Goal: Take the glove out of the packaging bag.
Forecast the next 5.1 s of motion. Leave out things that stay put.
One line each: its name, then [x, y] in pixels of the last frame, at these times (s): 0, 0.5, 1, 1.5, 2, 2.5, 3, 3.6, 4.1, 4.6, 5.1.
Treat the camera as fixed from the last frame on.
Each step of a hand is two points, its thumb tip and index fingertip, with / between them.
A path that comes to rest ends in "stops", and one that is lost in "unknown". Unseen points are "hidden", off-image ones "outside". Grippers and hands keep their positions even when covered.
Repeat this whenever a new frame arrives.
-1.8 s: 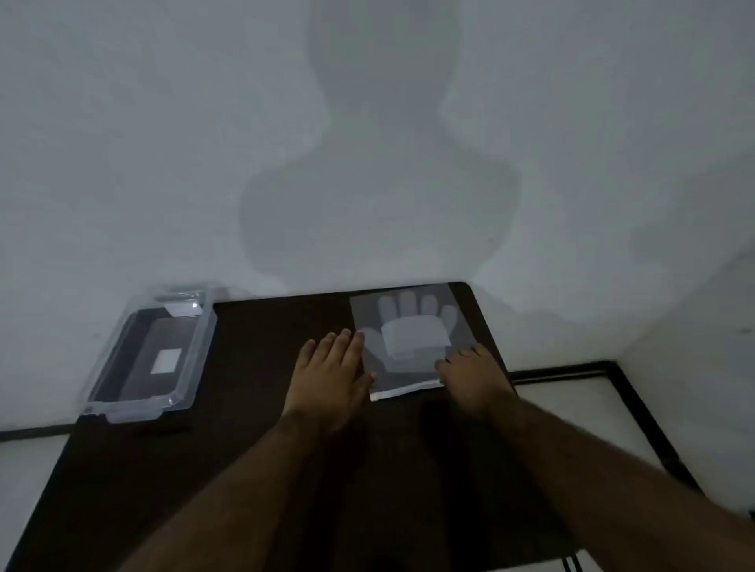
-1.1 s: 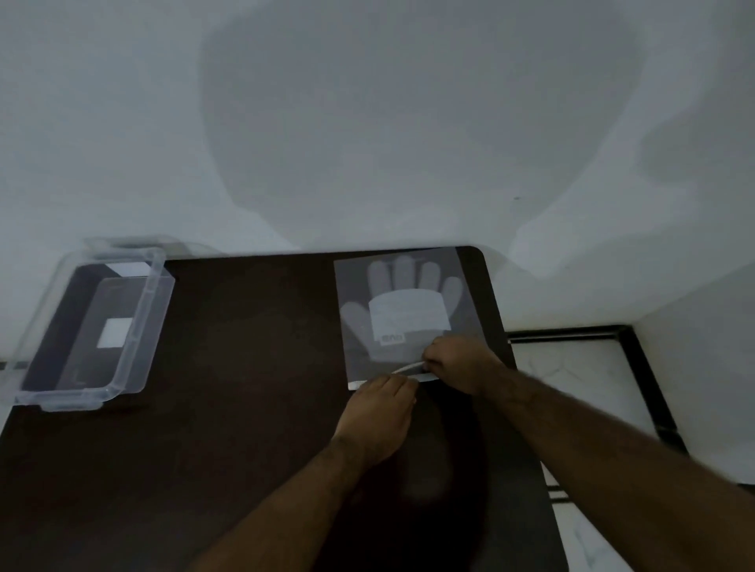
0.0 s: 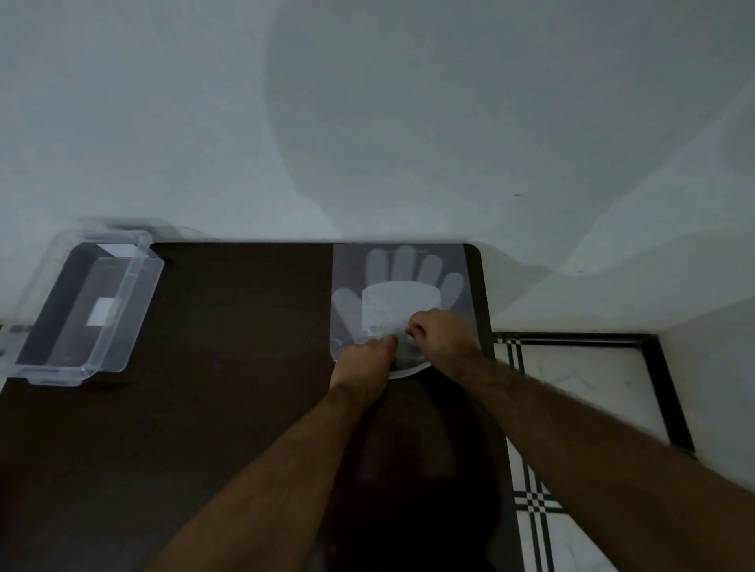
translucent zip packaging bag: [401, 308] [401, 308] [404, 306] [404, 302] [402, 306] [401, 303] [400, 308] [387, 327] stops
clear disposable plastic glove: [399, 305] [400, 305] [403, 305] [401, 310] [395, 322] [390, 364] [381, 424] [360, 457] [357, 461] stops
clear disposable plastic glove: [399, 305] [400, 305] [403, 305] [401, 310] [395, 322] [390, 364] [381, 424] [360, 457] [357, 461] stops
left hand: [390, 353]/[391, 348] [388, 357]/[386, 357] [387, 347]/[390, 338] [390, 355]/[390, 343] [379, 378]/[382, 362] [373, 428]/[376, 411] [357, 509]/[357, 489] [316, 565]/[324, 542] outside/[313, 566] [236, 565]/[235, 568] [257, 541]/[263, 545]
right hand: [409, 326]/[413, 335] [411, 328]/[412, 339] [409, 330]/[411, 339] [408, 326]/[412, 334] [400, 310]/[406, 301] [398, 325]/[399, 298] [394, 329]/[392, 304] [352, 513]/[362, 502] [346, 536]/[356, 513] [277, 552]/[292, 540] [287, 539]/[289, 541]

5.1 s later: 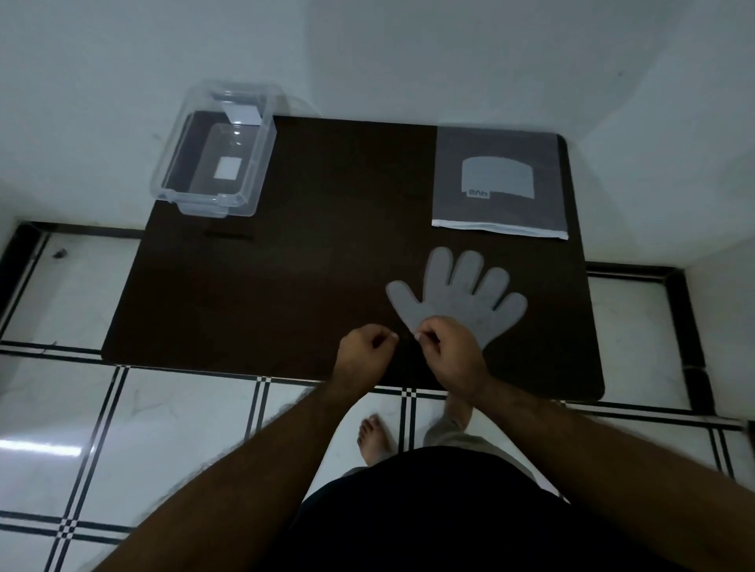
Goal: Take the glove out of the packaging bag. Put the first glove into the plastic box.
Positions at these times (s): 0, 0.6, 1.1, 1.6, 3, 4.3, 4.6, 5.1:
clear disposable plastic glove: [457, 308] [466, 306] [471, 306] [461, 306] [564, 235] [392, 12] outside outside
clear disposable plastic glove: [457, 308] [460, 308] [464, 308] [444, 322] [451, 321] [450, 300] stops
left hand: [392, 335]/[396, 340] [429, 333]/[428, 329] [432, 329]/[437, 333] [409, 335]/[407, 332] [442, 354]/[442, 341] [328, 26]/[335, 11] outside outside
right hand: [417, 335]/[418, 337] [436, 333]/[435, 336] [443, 330]/[441, 336] [466, 320]/[460, 325] [577, 165]/[570, 166] [425, 27]/outside outside outside

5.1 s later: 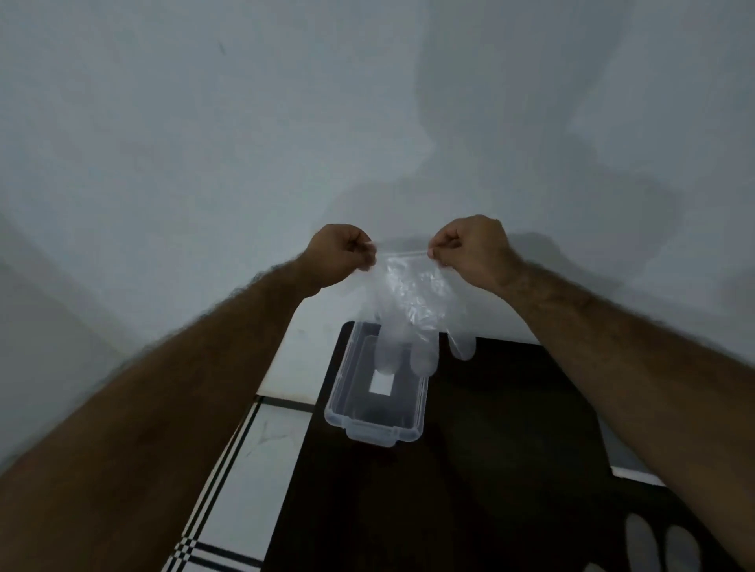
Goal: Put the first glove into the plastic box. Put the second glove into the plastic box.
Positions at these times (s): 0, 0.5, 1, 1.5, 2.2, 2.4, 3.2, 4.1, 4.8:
clear disposable plastic glove: [414, 304] [374, 293] [388, 346] [385, 365] [383, 378] stops
clear disposable plastic glove: [655, 554] [655, 554] hidden hidden hidden hidden outside outside [532, 436]
left hand: [366, 262]/[368, 257] [334, 283]/[341, 277] [343, 369]/[356, 353] [349, 390]/[354, 382] [349, 405]/[357, 400] [348, 405]/[355, 401] [551, 570]/outside outside [529, 441]/[532, 421]
right hand: [434, 255]/[435, 252] [403, 290]/[399, 283] [401, 388]/[400, 384] [403, 408]/[394, 402] [399, 421]/[398, 414] [399, 416]/[397, 410] outside outside [610, 439]/[604, 426]

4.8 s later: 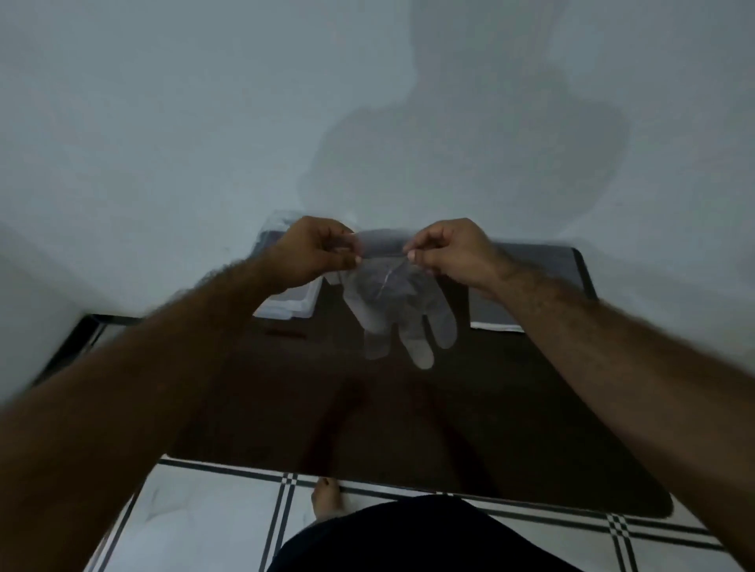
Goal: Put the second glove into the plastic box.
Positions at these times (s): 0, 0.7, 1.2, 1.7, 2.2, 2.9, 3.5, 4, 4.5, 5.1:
clear disposable plastic glove: [395, 292] [269, 191] [251, 166] [284, 240] [288, 264] stops
left hand: [353, 267]/[357, 253] [237, 165]/[235, 160] [210, 180]/[219, 176] [246, 266]/[254, 262] [256, 275]/[260, 276] [262, 289]/[268, 282] [260, 284]/[266, 279] [266, 269]/[267, 264] [268, 284]/[268, 279] [259, 285]/[263, 282]
right hand: [414, 260]/[412, 253] [284, 161]/[278, 151] [278, 184]/[277, 175] [302, 262]/[304, 267] [303, 289]/[307, 289] [292, 295]/[299, 284] [298, 299]/[297, 296] [288, 281]/[283, 273] [289, 282]/[293, 266] [292, 289]/[291, 283]

